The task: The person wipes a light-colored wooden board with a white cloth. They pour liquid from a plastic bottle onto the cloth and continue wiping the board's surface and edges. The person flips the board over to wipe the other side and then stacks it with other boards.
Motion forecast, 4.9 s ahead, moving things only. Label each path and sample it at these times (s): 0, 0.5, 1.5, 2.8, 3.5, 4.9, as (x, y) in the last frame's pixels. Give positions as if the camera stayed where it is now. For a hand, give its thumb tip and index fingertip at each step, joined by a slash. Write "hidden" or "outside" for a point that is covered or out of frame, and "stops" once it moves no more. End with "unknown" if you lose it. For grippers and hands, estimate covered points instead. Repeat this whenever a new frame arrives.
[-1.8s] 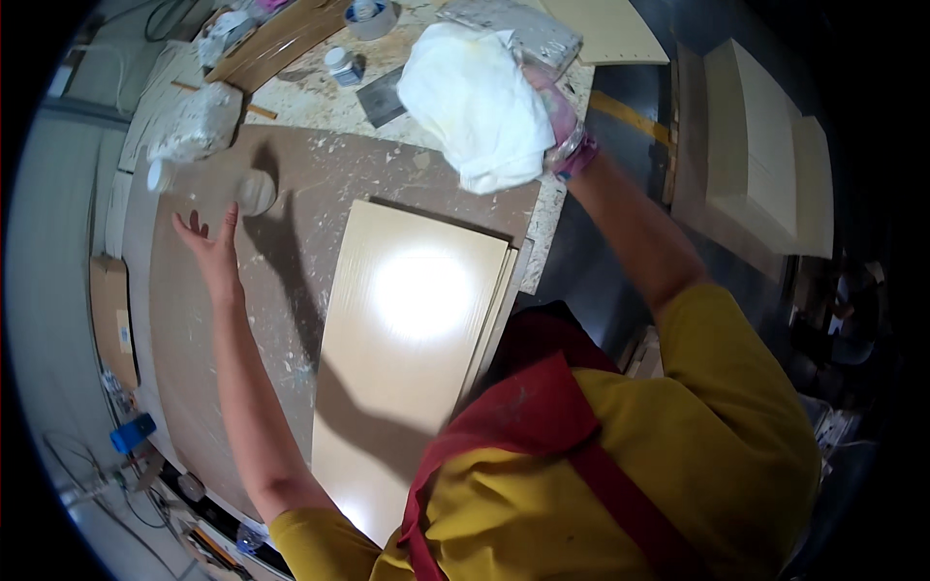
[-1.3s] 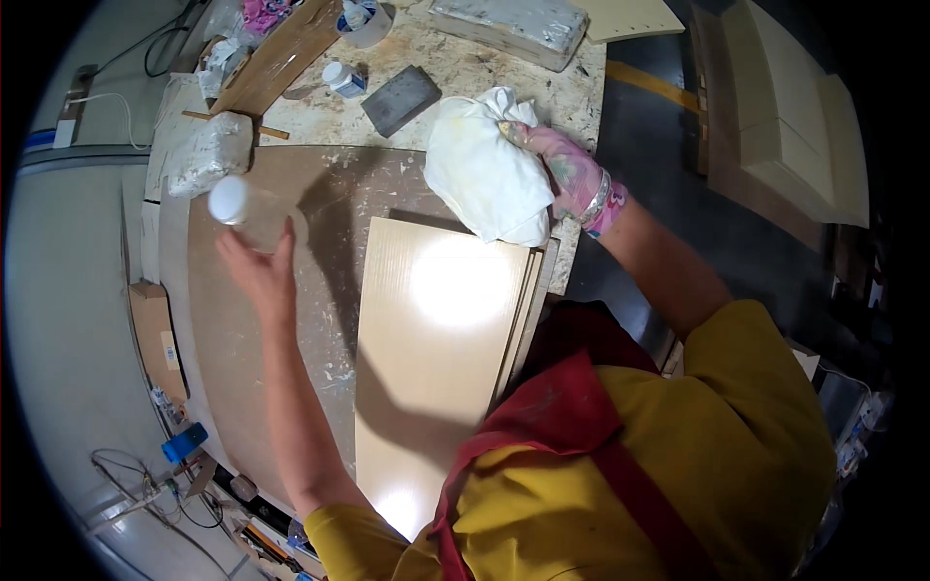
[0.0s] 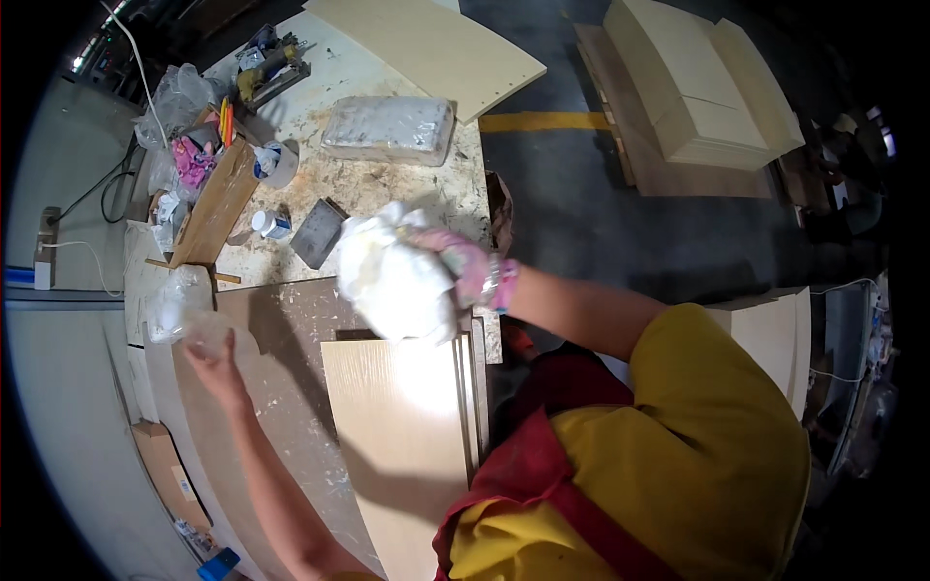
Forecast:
white cloth: (395, 276) (470, 231) (385, 327) (327, 278) (329, 245) (311, 244)
clear plastic bottle with white cap: (206, 328) (220, 365) stops
stack of light wooden boards: (407, 458) (407, 458) (407, 458) (407, 458) (449, 482) (478, 494)
left hand: (228, 333)/(194, 327) (295, 386)/(256, 380) (375, 389)/(337, 376) (346, 522)/(328, 520) outside outside
right hand: (398, 234)/(380, 256) (451, 270)/(433, 255) (390, 369)/(361, 366) (347, 310)/(323, 282) (417, 280)/(426, 237) (336, 213)/(315, 196)

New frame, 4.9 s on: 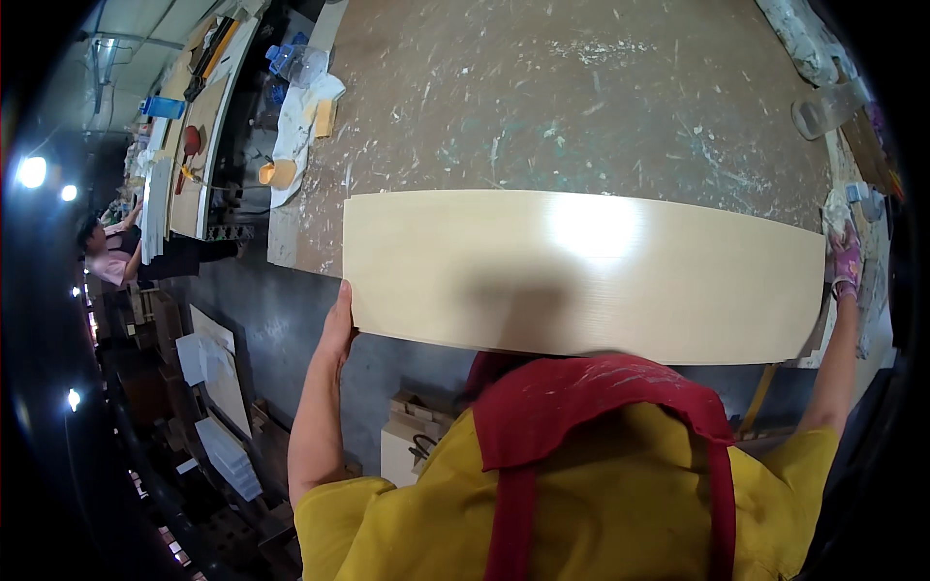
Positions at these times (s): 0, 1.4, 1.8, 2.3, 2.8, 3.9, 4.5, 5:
white cloth: (837, 212) (422, 186) (387, 189) (435, 183) (437, 182) (793, 188) stops
stack of light wooden boards: (581, 276) (545, 273) (529, 271) (524, 266) (529, 271) (602, 280) (604, 256) (544, 153)
left hand: (343, 281)/(363, 289) (369, 277)/(385, 283) (370, 276)/(386, 285) (371, 274)/(386, 284) (371, 274)/(384, 285) (348, 269)/(369, 269) (326, 222)/(344, 249) (252, 173)/(298, 145)
right hand: (835, 233)/(846, 218) (432, 200)/(410, 191) (389, 202)/(376, 192) (450, 190)/(442, 174) (440, 190)/(431, 174) (797, 192)/(813, 171) (741, 325)/(734, 271) (753, 208)/(759, 124)

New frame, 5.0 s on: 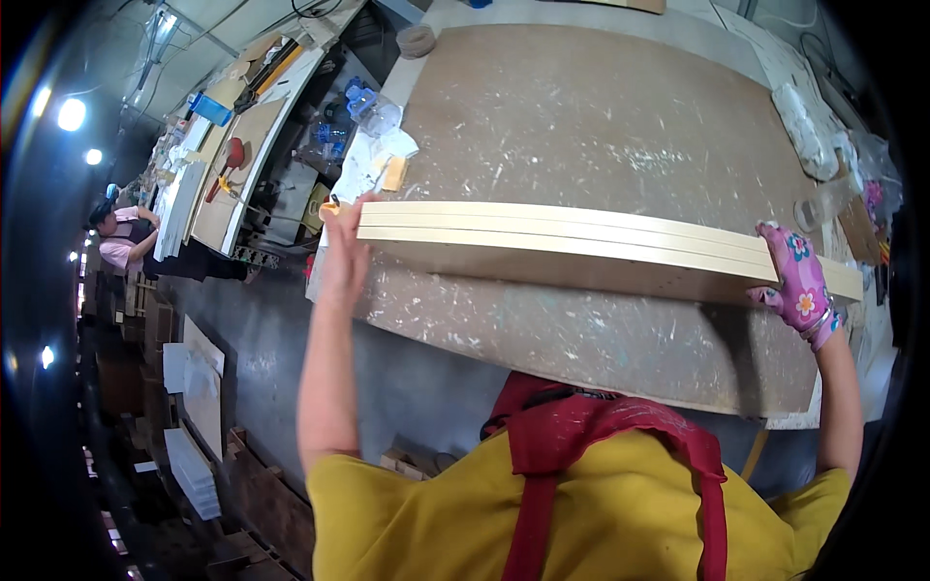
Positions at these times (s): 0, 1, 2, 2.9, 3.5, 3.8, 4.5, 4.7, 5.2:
white cloth: (786, 270) (786, 270) (786, 270) (847, 350) (836, 361) (845, 357) (826, 364) (817, 390) (811, 395)
stack of light wooden boards: (603, 247) (617, 278) (709, 315) (721, 326) (770, 327) (763, 328) (760, 317) (756, 316) (830, 362)
left hand: (324, 209)/(370, 194) (318, 200)/(375, 186) (657, 332)/(669, 269) (640, 323)/(658, 271) (746, 345)/(774, 302) (737, 350)/(767, 306) (736, 340)/(765, 295) (734, 338)/(761, 289) (839, 349)/(832, 346)
right hand: (754, 294)/(765, 228) (709, 341)/(746, 286) (748, 337)/(756, 303) (826, 367)/(836, 350) (848, 351)/(844, 330) (859, 342)/(846, 323) (836, 347)/(828, 327) (818, 381)/(821, 349) (810, 382)/(820, 343)

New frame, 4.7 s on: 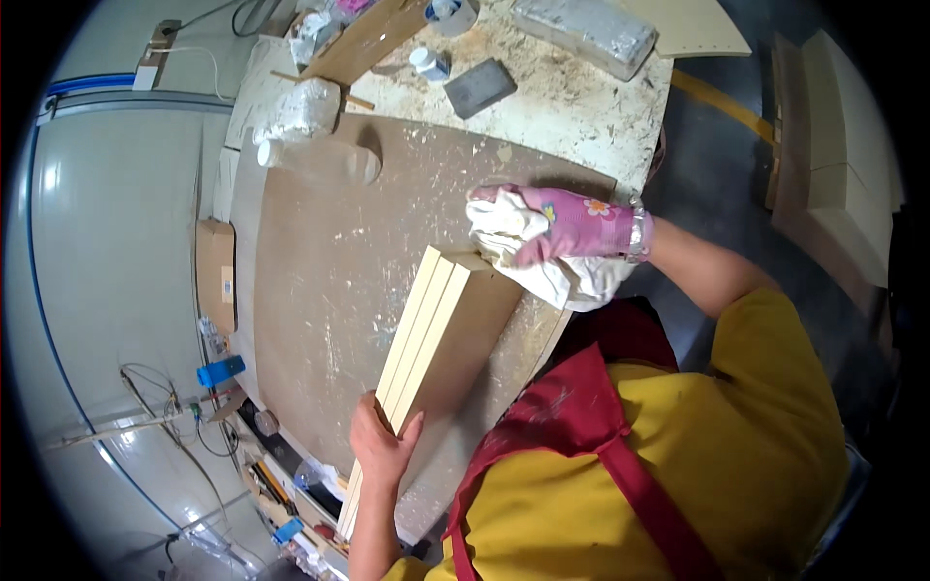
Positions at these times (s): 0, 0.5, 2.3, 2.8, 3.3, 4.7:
white cloth: (530, 250) (523, 288) (574, 165) (554, 172) (503, 133) (405, 192)
clear plastic bottle with white cap: (323, 158) (323, 158) (323, 158) (323, 158) (323, 158) (364, 272)
stack of light wooden boards: (417, 363) (414, 369) (437, 360) (452, 376) (456, 370) (462, 386)
left hand: (420, 416)/(375, 393) (431, 276)/(445, 257) (439, 395)/(390, 357) (444, 402)/(393, 362) (460, 386)/(419, 349) (367, 298)/(327, 260)
right hand: (508, 263)/(482, 217) (488, 314)/(458, 249) (576, 143)/(573, 122) (560, 196)/(567, 139) (525, 102)/(506, 86) (392, 161)/(384, 170)

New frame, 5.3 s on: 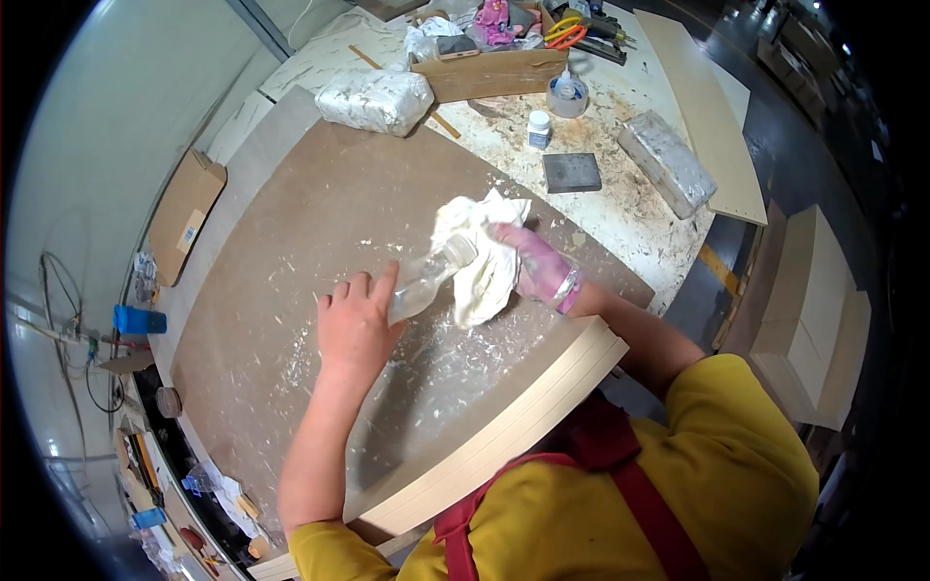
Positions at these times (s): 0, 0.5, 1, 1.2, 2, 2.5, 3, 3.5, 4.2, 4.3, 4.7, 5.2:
white cloth: (481, 256) (481, 268) (483, 272) (485, 272) (486, 251) (479, 260) (598, 309) (586, 336) (628, 296) (601, 311) (570, 331) (668, 323)
clear plastic bottle with white cap: (395, 292) (393, 295) (389, 297) (393, 298) (403, 143) (419, 149) stops
stack of light wooden boards: (487, 439) (487, 439) (487, 439) (487, 439) (487, 439) (487, 439) (461, 391) (458, 397) (465, 404) (468, 403) (467, 411) (507, 422)
left hand: (394, 325)/(389, 265) (370, 306)/(399, 259) (361, 308)/(395, 265) (363, 311)/(399, 267) (422, 159)/(383, 136) (490, 480)/(437, 383) (442, 462)/(411, 412) (449, 463)/(418, 415) (449, 478)/(411, 431) (452, 476)/(411, 428) (457, 477)/(411, 431) (484, 498)/(447, 454)
right hand: (489, 228)/(470, 226) (495, 236)/(472, 238) (492, 238)/(468, 244) (498, 236)/(471, 242) (505, 227)/(482, 226) (495, 240)/(478, 233) (593, 314)/(601, 278) (574, 349)/(569, 315) (625, 326)/(636, 291) (601, 344)/(608, 299) (575, 355)/(573, 316) (673, 308)/(672, 297)

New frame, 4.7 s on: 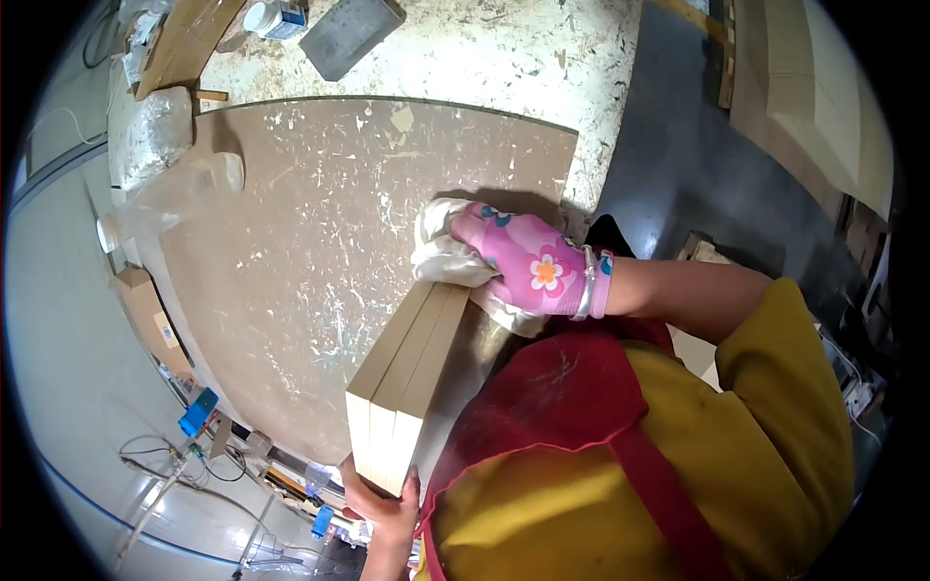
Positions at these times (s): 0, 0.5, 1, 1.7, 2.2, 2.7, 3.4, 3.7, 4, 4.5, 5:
white cloth: (462, 259) (628, 171) (548, 276) (589, 293) (566, 277) (599, 270) (560, 251) (617, 293) (557, 270) (553, 315) (621, 271)
stack of light wooden boards: (403, 389) (449, 385) (461, 405) (474, 401) (467, 400) (468, 406) (474, 408) (471, 413) (481, 403) (483, 453) (439, 468)
left hand: (415, 468)/(352, 452) (448, 477)/(387, 462) (464, 483)/(405, 474) (467, 485)/(414, 474) (467, 481)/(413, 474) (465, 483)/(413, 476) (471, 486)/(419, 480) (466, 482)/(412, 477) (470, 484)/(415, 476) (497, 489)/(450, 471) (502, 470)/(462, 468)
right hand: (484, 288)/(458, 235) (626, 148)/(622, 123) (556, 313)/(556, 269) (587, 288)/(578, 258) (574, 295)/(562, 270) (602, 272)/(593, 243) (572, 311)/(567, 276) (617, 302)/(615, 272) (572, 306)/(561, 268) (560, 350)/(543, 288) (629, 302)/(569, 214)

